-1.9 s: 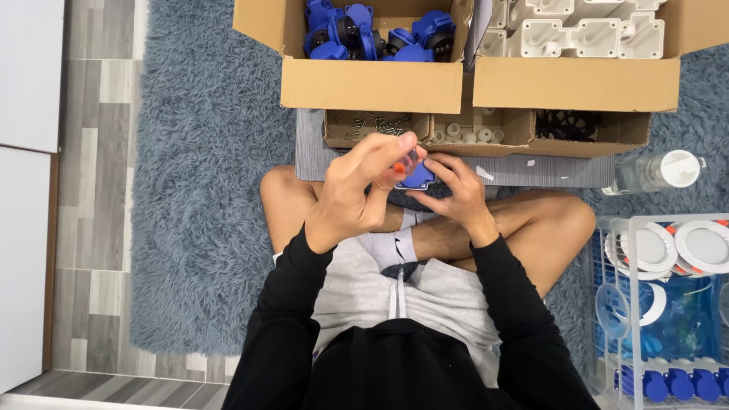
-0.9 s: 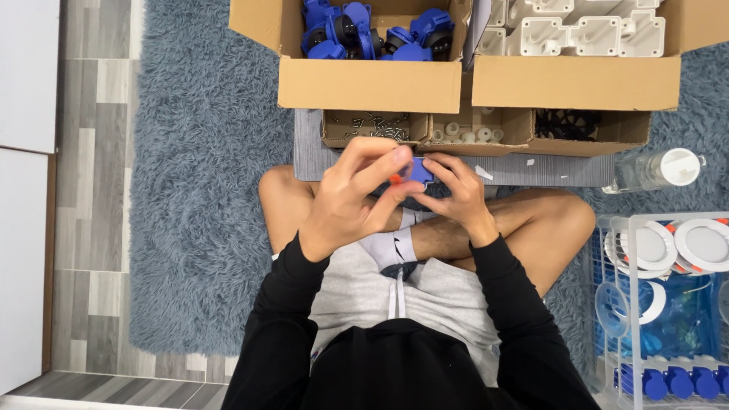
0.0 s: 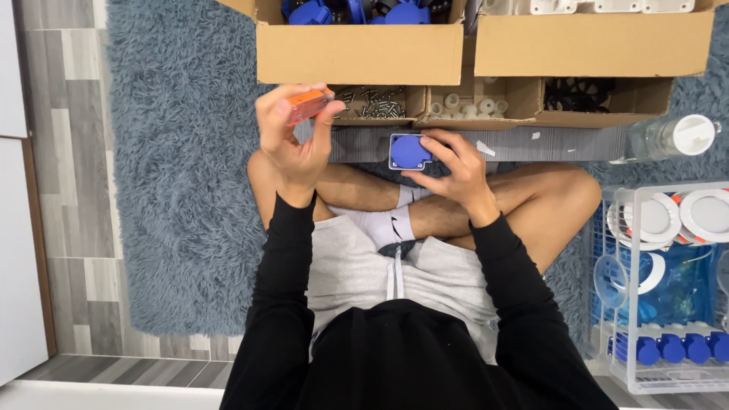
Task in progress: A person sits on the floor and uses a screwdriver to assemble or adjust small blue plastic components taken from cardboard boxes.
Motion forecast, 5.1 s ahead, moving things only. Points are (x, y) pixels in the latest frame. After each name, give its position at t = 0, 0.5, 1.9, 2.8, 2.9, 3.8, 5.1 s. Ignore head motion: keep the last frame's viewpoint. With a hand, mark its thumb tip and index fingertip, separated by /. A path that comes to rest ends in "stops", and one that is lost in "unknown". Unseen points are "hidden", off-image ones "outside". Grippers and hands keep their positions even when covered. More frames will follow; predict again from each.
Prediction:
orange-handled screwdriver: (318, 107) (287, 144) (314, 210) (319, 209) (319, 209) (313, 209) (373, 113)
left hand: (338, 98)/(282, 96) (314, 139)/(225, 165) (311, 221)/(227, 205) (317, 217)/(236, 205) (316, 217)/(235, 204) (314, 217)/(226, 203) (399, 124)/(358, 80)
right hand: (406, 166)/(422, 138) (407, 167)/(422, 138) (422, 196)/(415, 191) (416, 196)/(420, 193) (416, 196)/(420, 192) (409, 199)/(415, 193) (400, 164)/(403, 164)

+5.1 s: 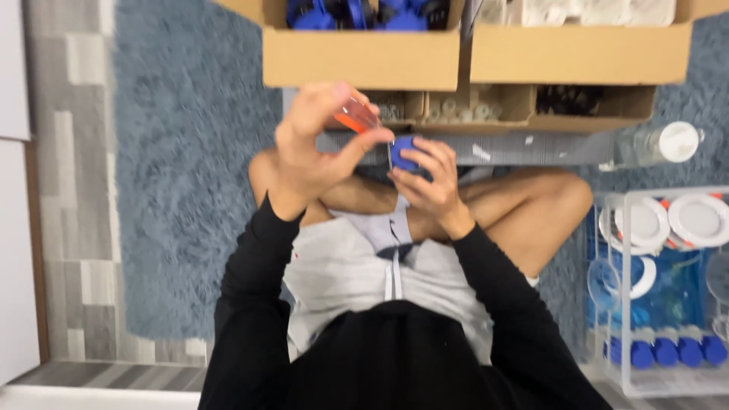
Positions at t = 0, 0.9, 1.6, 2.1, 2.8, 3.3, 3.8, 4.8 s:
orange-handled screwdriver: (362, 122) (390, 102) (400, 114) (402, 116) (405, 111) (402, 110) (402, 111) (401, 104)
left hand: (388, 133)/(347, 91) (405, 100)/(408, 65) (394, 107)/(426, 67) (396, 104)/(429, 68) (407, 103)/(431, 63) (393, 101)/(425, 62) (390, 98)/(423, 58) (424, 119)/(418, 58)

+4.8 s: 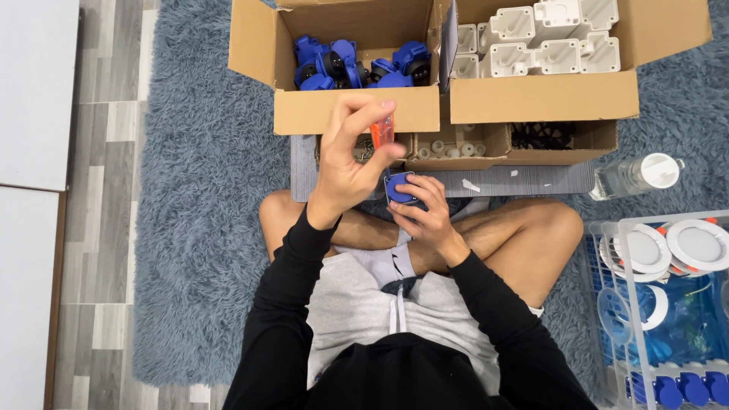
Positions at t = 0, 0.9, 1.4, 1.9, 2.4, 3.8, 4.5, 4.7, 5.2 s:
left hand: (404, 148)/(394, 101) (408, 156)/(400, 105) (397, 144)/(388, 99) (397, 142)/(396, 102) (398, 141)/(394, 98) (379, 138)/(389, 100) (406, 150)/(390, 105) (382, 143)/(398, 108) (386, 142)/(397, 105)

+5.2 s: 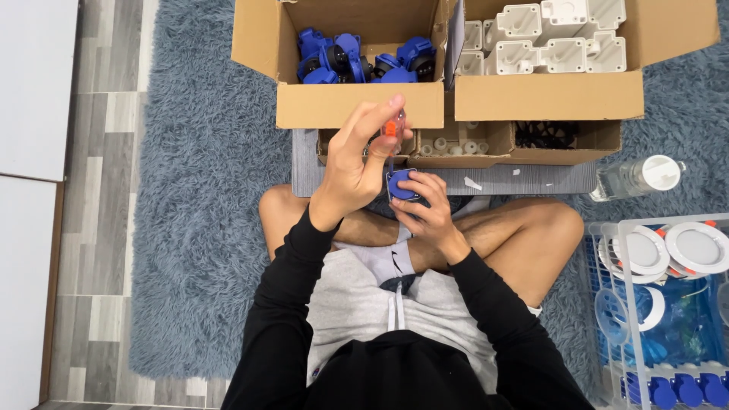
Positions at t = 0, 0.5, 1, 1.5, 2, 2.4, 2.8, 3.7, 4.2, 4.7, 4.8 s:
orange-handled screwdriver: (392, 134) (390, 137) (388, 132) (331, 188) (381, 267) (399, 261) (401, 275) (404, 266) stops
blue socket with white housing: (403, 186) (404, 186) (403, 186) (403, 186) (406, 188) (407, 194) (416, 220) (411, 249) stops
left hand: (392, 137)/(405, 100) (385, 142)/(397, 102) (405, 143)/(391, 94) (363, 200)/(332, 154) (381, 264)/(389, 265) (395, 255)/(409, 259) (395, 288)/(409, 273) (410, 265)/(407, 223) (396, 249)/(407, 229) (409, 270)/(410, 235) (411, 276)/(412, 238)
right hand: (390, 202)/(392, 201) (391, 202)/(392, 201) (391, 202)/(393, 202) (390, 203)/(392, 203) (387, 198)/(403, 177) (392, 204)/(394, 182) (405, 234)/(410, 211) (412, 267)/(426, 224) (412, 270)/(415, 232) (423, 249)/(414, 231) (427, 247)/(416, 234)

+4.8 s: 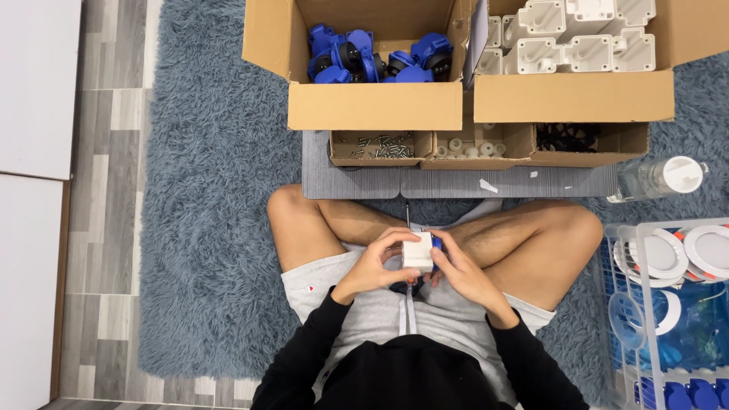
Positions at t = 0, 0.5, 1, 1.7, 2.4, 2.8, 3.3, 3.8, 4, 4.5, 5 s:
left hand: (419, 277)/(420, 239) (407, 246)/(419, 239) (421, 277)/(414, 233) (419, 272)/(418, 238) (405, 245)/(415, 233) (423, 274)/(418, 240) (406, 248)/(416, 233) (419, 269)/(417, 235) (423, 278)/(418, 239) (416, 266)/(412, 230) (422, 274)/(416, 235)
right hand: (434, 247)/(423, 233) (416, 274)/(415, 238) (425, 259)/(423, 235) (429, 252)/(425, 226) (419, 274)/(419, 240) (435, 251)/(426, 231) (419, 274)/(421, 239) (422, 267)/(423, 232) (434, 255)/(426, 235) (425, 273)/(423, 236) (428, 262)/(426, 233)

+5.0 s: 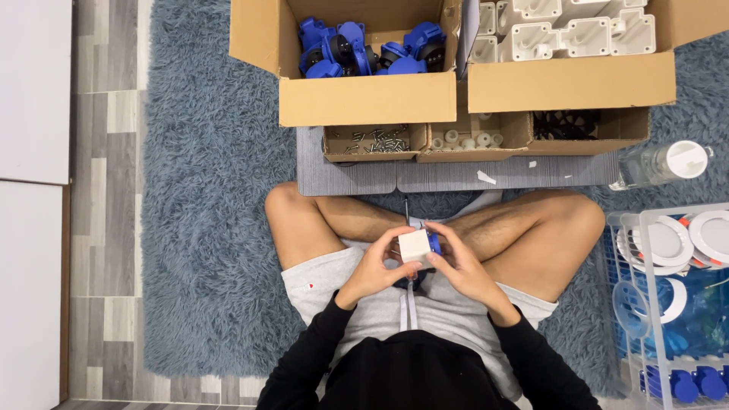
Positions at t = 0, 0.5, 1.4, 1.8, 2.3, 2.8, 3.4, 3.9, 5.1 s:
blue socket with white housing: (418, 247) (422, 251) (420, 255) (420, 251) (425, 256) (475, 257) (681, 361) (642, 346) (648, 344)
left hand: (421, 268)/(414, 229) (420, 263)/(416, 230) (413, 260)/(416, 231) (419, 277)/(414, 231) (418, 258)/(421, 232) (439, 283)/(441, 236) (422, 253)/(427, 234) (413, 247)/(415, 232) (417, 246)/(426, 224)
right hand: (427, 257)/(425, 226) (426, 267)/(424, 238) (421, 280)/(420, 238) (422, 262)/(422, 232) (423, 278)/(422, 243) (467, 273)/(470, 235) (668, 369)/(694, 347) (629, 351)/(643, 332) (657, 313)/(681, 312)

